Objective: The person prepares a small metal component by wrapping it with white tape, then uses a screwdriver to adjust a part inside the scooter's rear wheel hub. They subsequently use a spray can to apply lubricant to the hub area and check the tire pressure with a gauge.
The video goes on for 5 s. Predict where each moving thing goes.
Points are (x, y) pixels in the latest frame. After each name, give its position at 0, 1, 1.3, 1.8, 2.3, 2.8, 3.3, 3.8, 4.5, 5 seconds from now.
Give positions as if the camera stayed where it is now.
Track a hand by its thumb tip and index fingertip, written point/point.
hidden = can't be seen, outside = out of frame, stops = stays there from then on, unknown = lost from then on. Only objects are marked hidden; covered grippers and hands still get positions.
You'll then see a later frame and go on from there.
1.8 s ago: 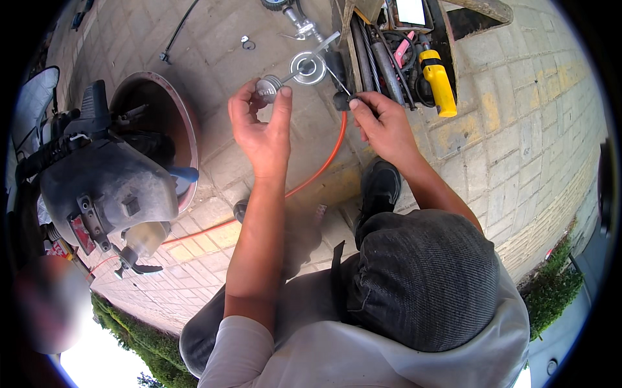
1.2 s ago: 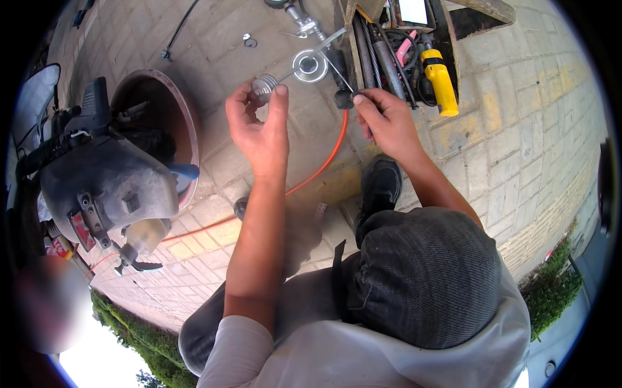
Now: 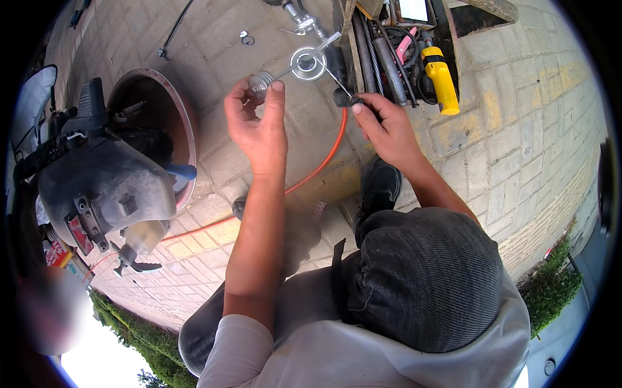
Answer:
silver glue can cap with brush applicator: (260, 83) (251, 83) (254, 72) (265, 69) (266, 70) (258, 66) (279, 47) (268, 56) (271, 59) (261, 65)
blue-handled tire plug insertion needle with strip: (357, 101) (364, 118) (363, 118) (361, 119) (361, 120) (361, 122) (351, 101) (361, 121) (366, 120) (370, 118)
left hand: (276, 85)/(255, 81) (262, 84)/(247, 80) (270, 78)/(244, 70) (285, 74)/(256, 64) (289, 76)/(259, 65) (288, 68)/(247, 58) (304, 54)/(267, 35) (291, 65)/(258, 47) (292, 66)/(261, 49) (282, 68)/(253, 59)
right hand: (356, 109)/(356, 103) (358, 90)/(354, 107) (356, 91)/(353, 109) (355, 94)/(352, 110) (353, 97)/(352, 108) (351, 97)/(350, 107) (350, 101)/(351, 105) (352, 97)/(350, 106) (359, 90)/(350, 105) (367, 88)/(350, 104)

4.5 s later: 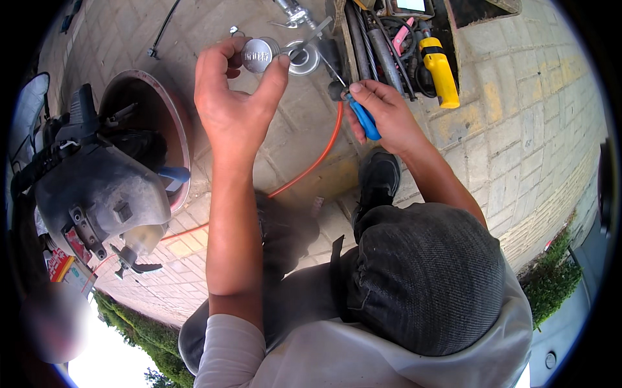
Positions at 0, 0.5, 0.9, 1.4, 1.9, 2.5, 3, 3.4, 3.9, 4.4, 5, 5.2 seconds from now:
silver glue can cap with brush applicator: (259, 55) (249, 62) (244, 62) (234, 63) (231, 62) (246, 68) (243, 67) (238, 67) (238, 66) (224, 67) (229, 50) (194, 55)
blue-handled tire plug insertion needle with strip: (362, 114) (365, 113) (370, 113) (372, 111) (364, 115) (364, 118) (368, 115) (370, 113) (366, 116) (368, 116) (343, 105) (350, 99)
left hand: (281, 62)/(247, 46) (271, 65)/(241, 56) (266, 66)/(237, 58) (254, 65)/(229, 59) (256, 64)/(223, 56) (269, 70)/(236, 62) (265, 71)/(235, 63) (256, 70)/(229, 63) (257, 69)/(231, 63) (236, 69)/(217, 64) (255, 54)/(213, 42) (211, 62)/(179, 52)
right hand: (354, 84)/(345, 100) (362, 82)/(345, 99) (367, 82)/(347, 99) (372, 77)/(350, 98) (356, 88)/(349, 102) (354, 90)/(349, 102) (364, 82)/(348, 104) (370, 79)/(352, 103) (360, 83)/(345, 104) (359, 85)/(354, 105) (340, 106)/(344, 108) (346, 103)/(351, 101)

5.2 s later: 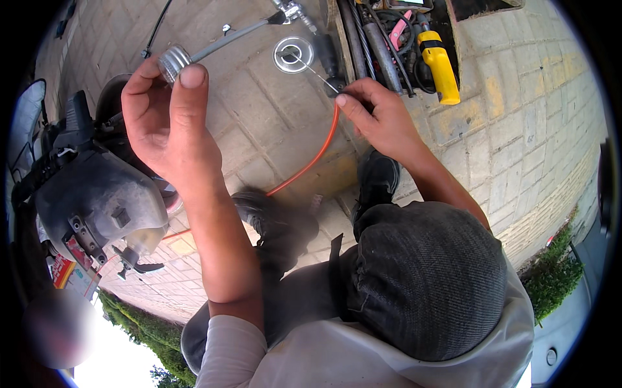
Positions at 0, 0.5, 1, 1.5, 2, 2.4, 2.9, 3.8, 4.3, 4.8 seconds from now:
silver glue can cap with brush applicator: (177, 63) (182, 78) (212, 66) (290, 55) stops
blue-handled tire plug insertion needle with strip: (345, 97) (348, 96) (371, 116) (375, 120) (323, 110) (179, 160) (180, 160) (346, 149) (441, 141) (247, 169)
blue-handled spiral tire reamer: (169, 176) (169, 176) (169, 176) (169, 176) (169, 176) (182, 185) (164, 171) (302, 151) outside hidden
left hand: (194, 69)/(163, 60) (182, 86)/(177, 76) (228, 69)/(209, 61) (300, 65)/(283, 46) (302, 188)/(298, 158) (155, 186)/(151, 181) (153, 175)/(147, 179) (152, 186)/(144, 183) (156, 180)/(145, 180) (147, 191)/(137, 185)
right hand: (341, 101)/(346, 98) (337, 103)/(349, 90) (356, 90)/(356, 93) (362, 91)/(358, 97) (298, 122)/(307, 124) (160, 175)/(167, 177) (175, 179)/(185, 184) (317, 163)/(311, 163) (443, 107)/(416, 110) (247, 178)/(248, 164)

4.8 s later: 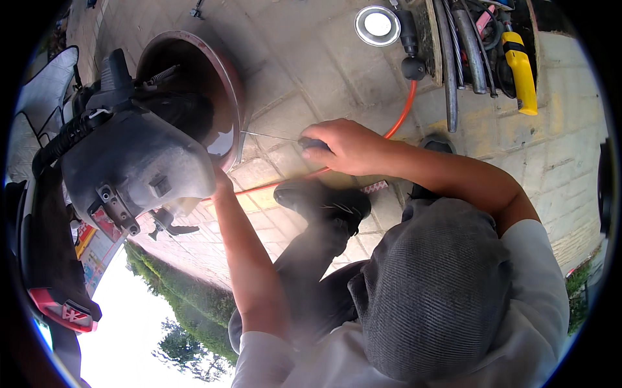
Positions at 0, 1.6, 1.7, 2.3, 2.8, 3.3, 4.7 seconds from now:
blue-handled tire plug insertion needle with strip: (310, 143) (251, 141) (248, 141) (254, 143) (233, 145) (219, 136) (217, 138)
left hand: (191, 154)/(180, 147) (199, 159)/(182, 146) (199, 157)/(184, 146) (183, 162)/(182, 146) (183, 163)/(187, 145) (200, 160)/(198, 155) (187, 165)/(178, 154)
right hand: (310, 152)/(311, 137) (254, 148)/(255, 146) (254, 149)/(256, 143) (236, 141)/(234, 151) (235, 152)/(245, 147) (216, 149)/(228, 141) (210, 132)/(219, 140)

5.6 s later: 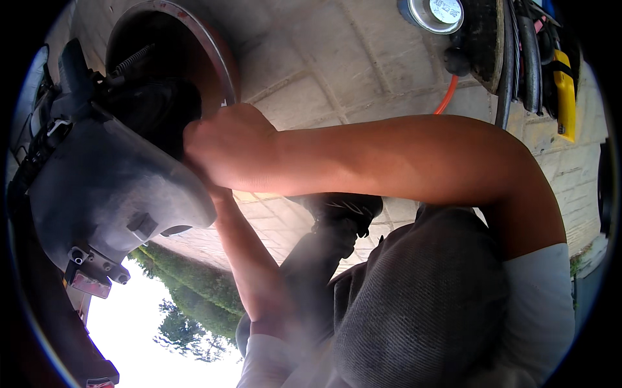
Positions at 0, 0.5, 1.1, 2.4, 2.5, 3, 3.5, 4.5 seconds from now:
blue-handled tire plug insertion needle with strip: (214, 138) (218, 138) hidden (250, 150) (254, 151) (264, 153) (270, 154) (269, 187)
left hand: (176, 153)/(183, 141) (168, 166)/(170, 151) (169, 171)/(161, 156) (167, 152)/(156, 154) (174, 150)/(157, 155) (173, 150)/(151, 154) (161, 156)/(151, 157) (250, 161)/(269, 174)
right hand: (213, 160)/(215, 153) (226, 153)/(239, 147) (185, 153)/(200, 154) (258, 165)/(276, 157) (262, 167)/(279, 163) (272, 169)/(292, 166) (275, 170)/(294, 164) (567, 100)/(561, 100)

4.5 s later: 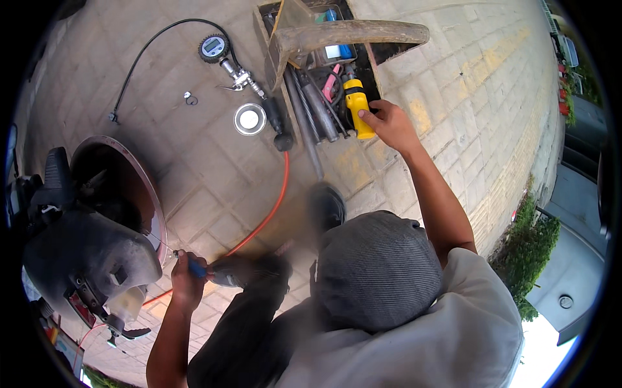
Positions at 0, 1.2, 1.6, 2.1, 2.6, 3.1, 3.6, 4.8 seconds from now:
blue-handled tire plug insertion needle with strip: (195, 268) (195, 238) (196, 235) (198, 225) (197, 229) stops
black metal scissors: hidden (165, 248) (158, 262) (154, 260) (146, 253) (148, 250) (150, 250) (147, 258)
left hand: (178, 251)/(193, 259) (196, 234)/(202, 232) (199, 235)/(203, 228) (197, 228)/(204, 216) (191, 232)/(206, 220) (195, 231)/(206, 218) (193, 231)/(204, 217) (199, 237)/(208, 221)
right hand: (370, 110)/(372, 112) (172, 264)/(177, 274) (162, 286)/(166, 279) (158, 282)/(162, 273) (147, 274)/(151, 273) (150, 269)/(154, 255) (152, 270)/(155, 247) (153, 270)/(158, 262)

